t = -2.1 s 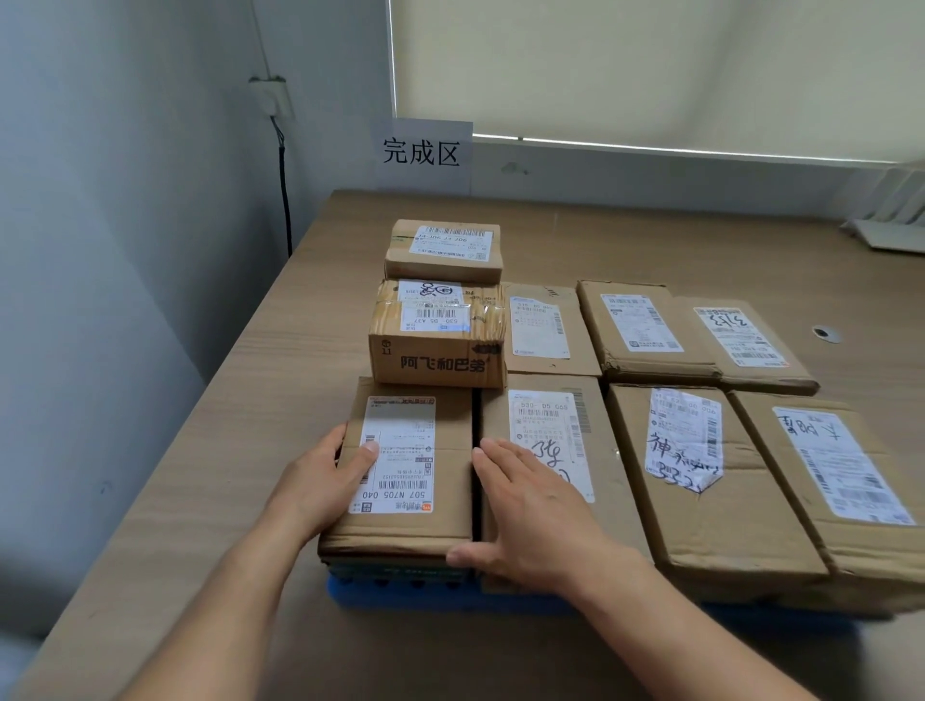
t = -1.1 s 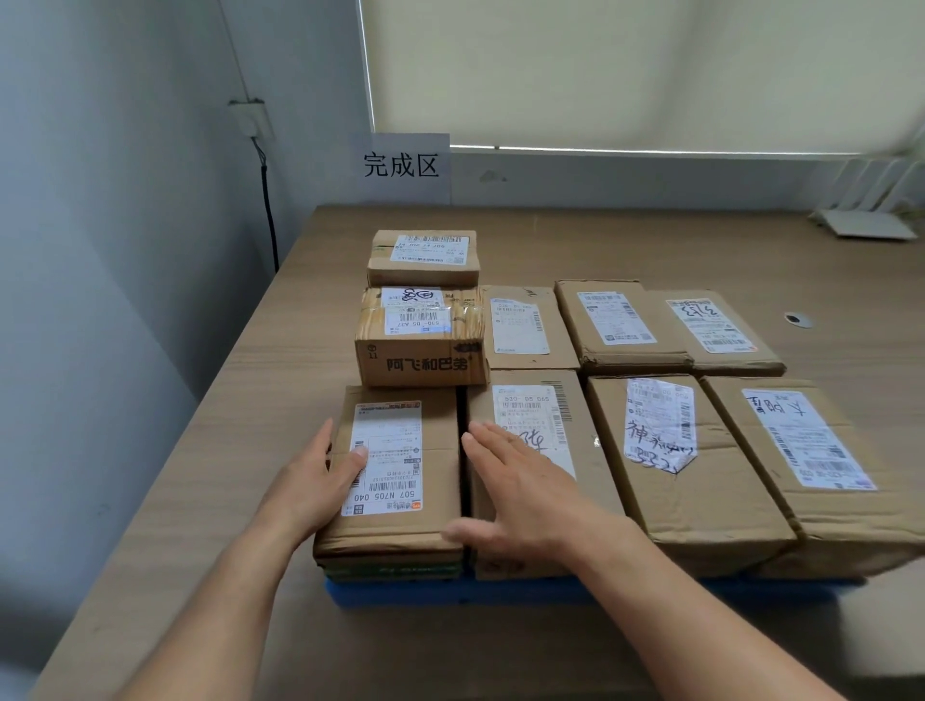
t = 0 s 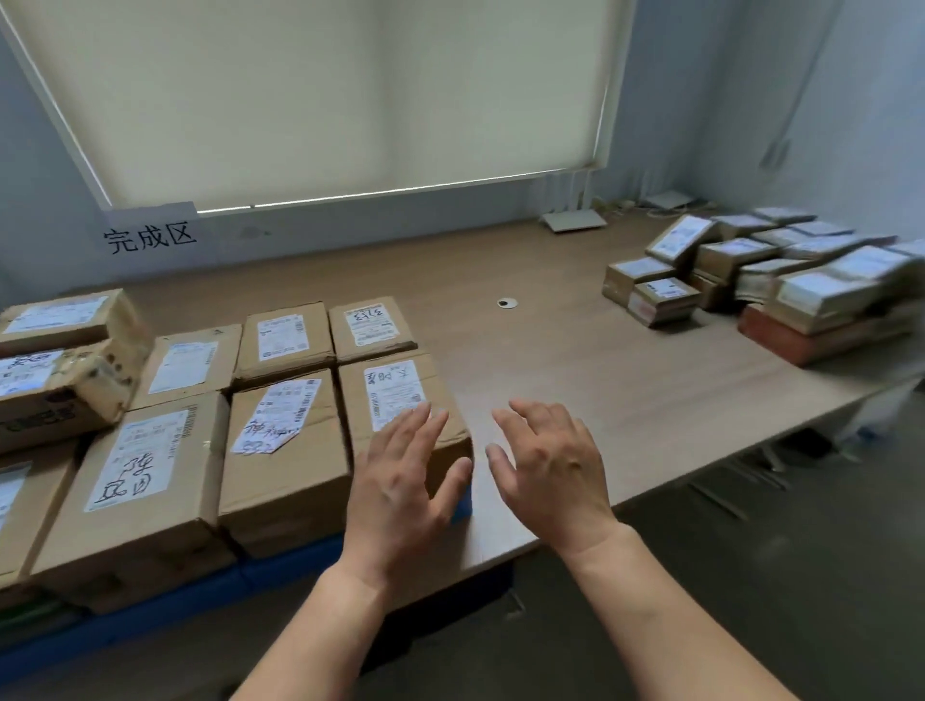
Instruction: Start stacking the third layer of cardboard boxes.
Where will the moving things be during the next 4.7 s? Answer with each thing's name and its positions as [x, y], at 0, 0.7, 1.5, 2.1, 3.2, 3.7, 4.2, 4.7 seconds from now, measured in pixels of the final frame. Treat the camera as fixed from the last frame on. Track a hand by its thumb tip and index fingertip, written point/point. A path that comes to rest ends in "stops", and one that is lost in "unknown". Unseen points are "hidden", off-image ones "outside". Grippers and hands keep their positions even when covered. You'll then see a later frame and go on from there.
small cardboard box marked 1512: [665, 301] [665, 301] [665, 301] [665, 301] [665, 288] [631, 296] [547, 352] [393, 397]
left hand: [463, 461]/[443, 421] [689, 390]/[661, 363] [697, 301]/[671, 283] [667, 290]/[638, 292] [669, 294]/[658, 264] [644, 310]/[611, 289] [569, 389]/[529, 369] [395, 440]/[342, 424]
right hand: [495, 451]/[503, 423] [709, 404]/[723, 375] [733, 318]/[736, 302] [693, 287]/[699, 283] [690, 293]/[684, 278] [666, 304]/[654, 274] [597, 364]/[573, 319] [449, 402]/[426, 348]

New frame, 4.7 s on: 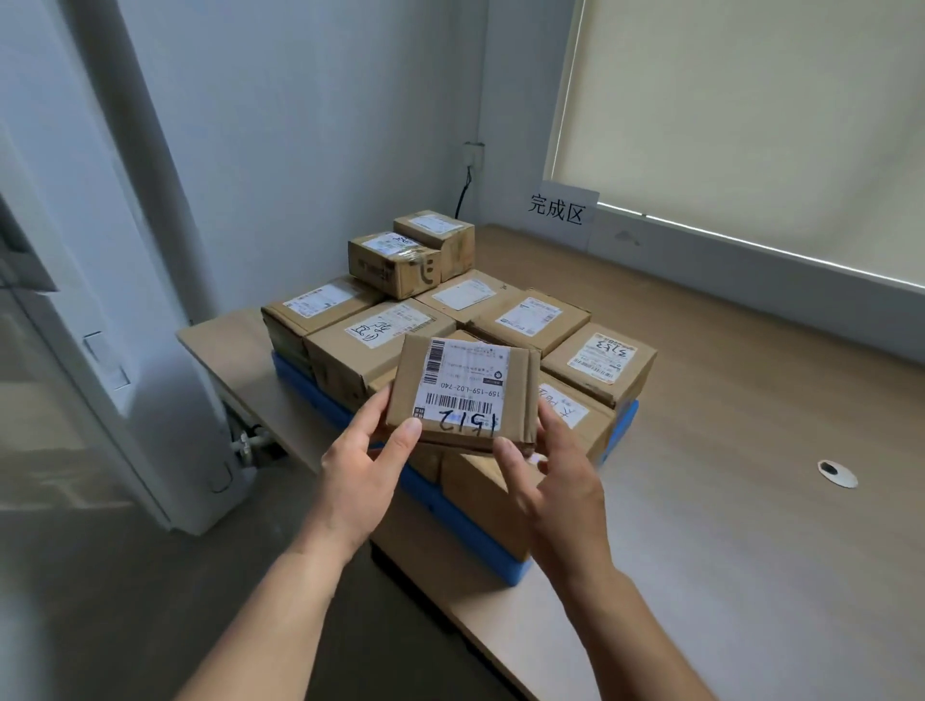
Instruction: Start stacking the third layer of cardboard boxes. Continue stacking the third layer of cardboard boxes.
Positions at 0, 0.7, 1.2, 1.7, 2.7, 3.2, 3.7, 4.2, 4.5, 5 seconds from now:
small cardboard box marked 1512: [464, 393] [346, 295] [343, 270] stops
left hand: [412, 415]/[401, 372] [318, 312]/[306, 282] [304, 276]/[317, 263] [312, 275]/[326, 266] [307, 266]/[324, 245] [451, 481]/[486, 440] outside/[722, 642] outside outside outside
right hand: [492, 438]/[529, 381] [373, 325]/[395, 284] [347, 289]/[375, 271] [350, 287]/[377, 273] [375, 307]/[400, 288] [500, 496]/[529, 473] outside outside outside outside

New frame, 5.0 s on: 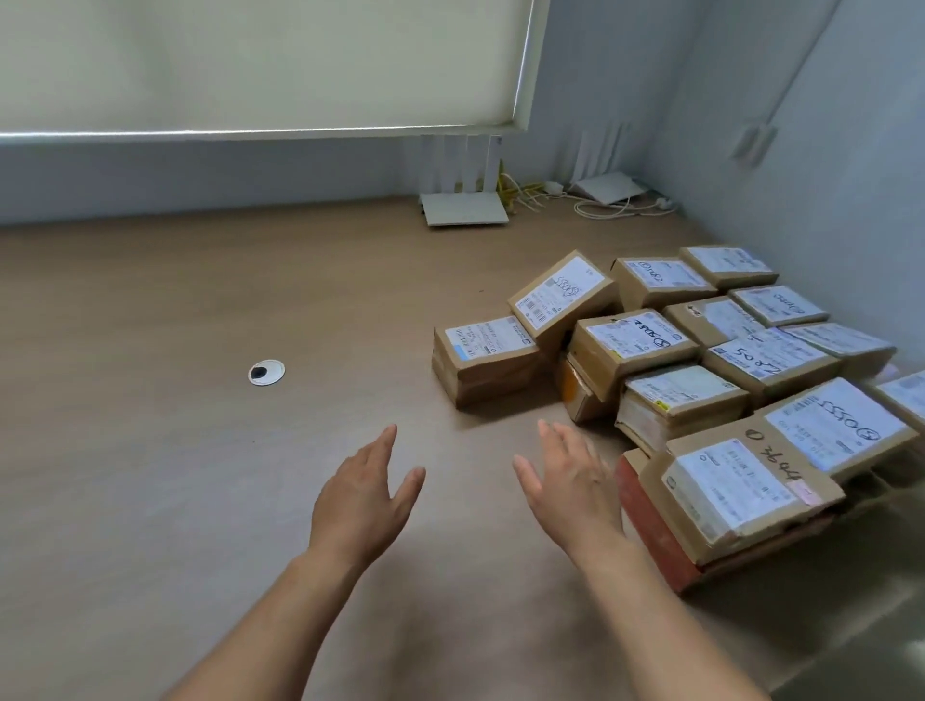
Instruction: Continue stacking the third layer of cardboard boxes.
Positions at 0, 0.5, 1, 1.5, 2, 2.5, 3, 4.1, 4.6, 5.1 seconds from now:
cardboard box with blue-tabbed white label: [486, 357] [487, 351] [470, 365] [437, 394] [358, 436] outside hidden hidden hidden hidden
left hand: [417, 458]/[390, 413] [462, 358]/[432, 345] [441, 371]/[431, 347] [415, 427]/[393, 383] [333, 505]/[290, 440] outside unknown
right hand: [519, 457]/[543, 423] [522, 347]/[535, 352] [509, 361]/[519, 357] [469, 414]/[481, 373] [409, 469]/[418, 393] outside/[108, 625] unknown

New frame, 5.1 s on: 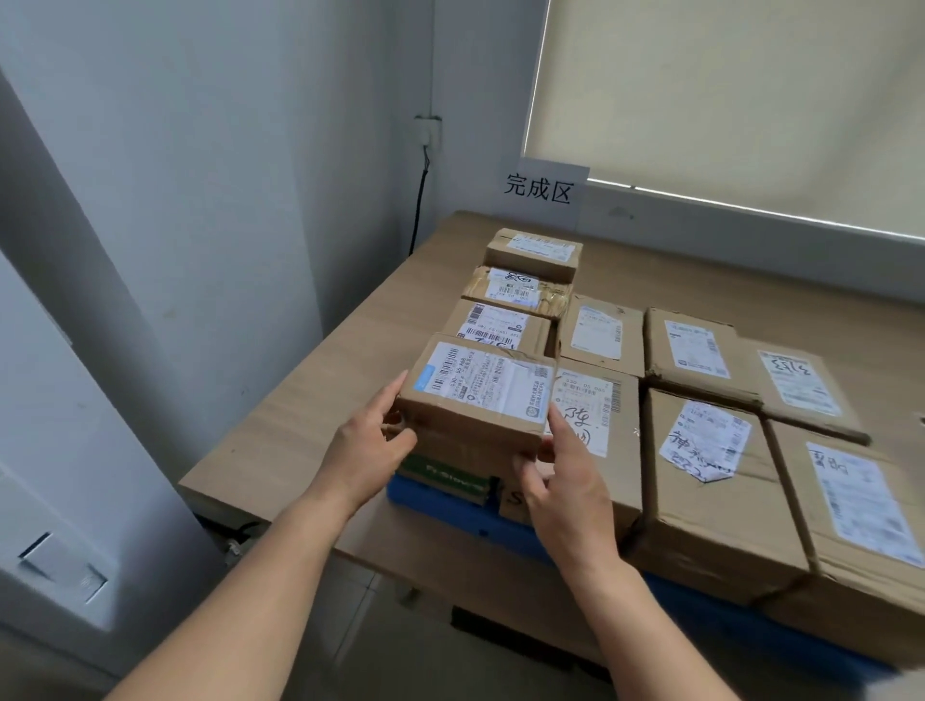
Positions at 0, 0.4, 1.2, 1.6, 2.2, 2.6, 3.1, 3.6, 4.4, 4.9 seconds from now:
cardboard box with blue-tabbed white label: [478, 400] [470, 395] [472, 389] [468, 387] stops
left hand: [411, 428]/[409, 366] [411, 435]/[424, 398] [419, 422]/[425, 394] [413, 423]/[417, 392] [397, 433]/[369, 387] [563, 526]/[546, 472] outside outside outside outside
right hand: [516, 457]/[544, 397] [504, 454]/[530, 398] [506, 446]/[530, 391] [499, 443]/[532, 386] [542, 457]/[564, 407] [635, 517]/[648, 485] outside outside outside outside

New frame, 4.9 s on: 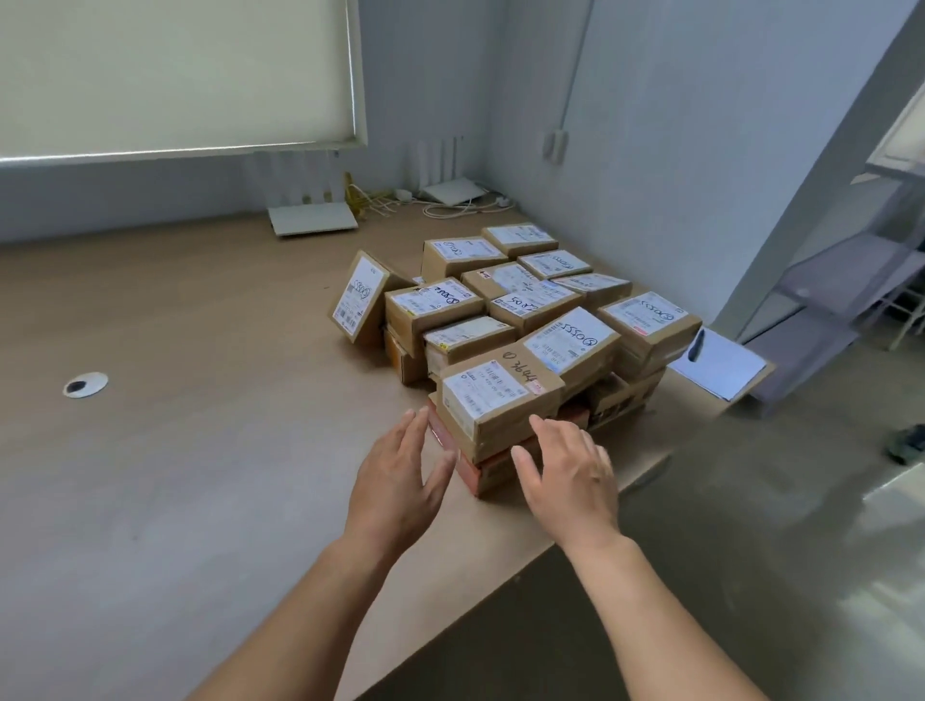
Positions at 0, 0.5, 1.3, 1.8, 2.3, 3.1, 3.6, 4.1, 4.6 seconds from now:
cardboard box marked 3644 with pink sticker: [499, 399] [499, 395] [431, 408] [267, 469] outside outside outside outside outside
left hand: [452, 443]/[422, 394] [486, 397]/[458, 377] [425, 444]/[389, 415] [268, 563]/[190, 510] outside unknown
right hand: [518, 444]/[532, 424] [542, 374]/[554, 369] [483, 426]/[479, 384] [335, 495]/[340, 417] outside unknown

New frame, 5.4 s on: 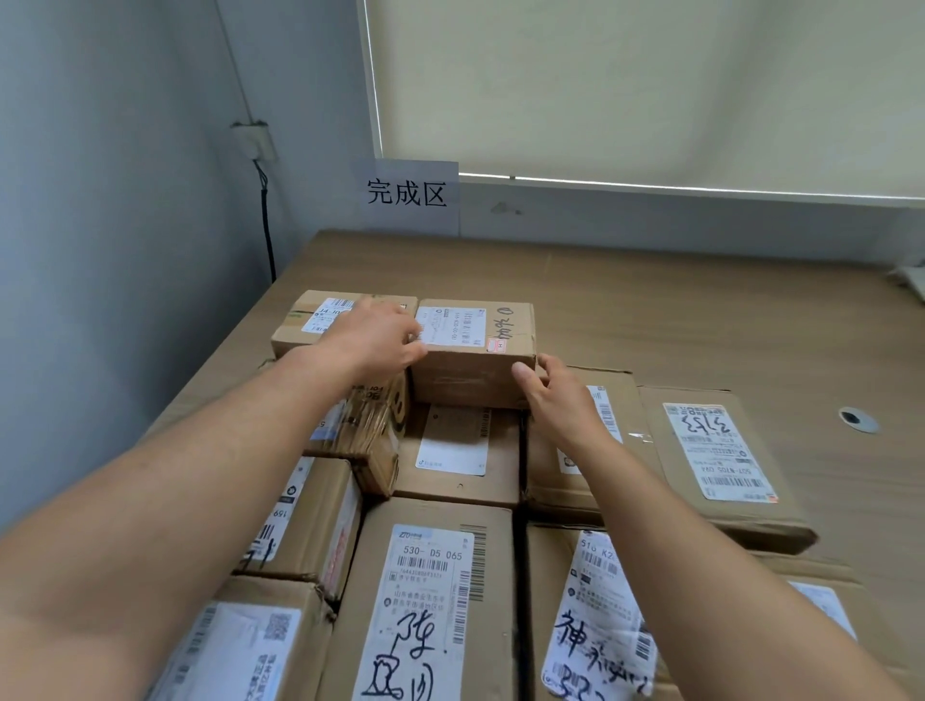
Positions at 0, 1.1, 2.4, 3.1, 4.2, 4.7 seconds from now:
left hand: [425, 339]/[418, 334] [411, 334]/[416, 310] outside outside outside outside
right hand: [518, 364]/[526, 356] [549, 389]/[542, 362] outside outside outside outside

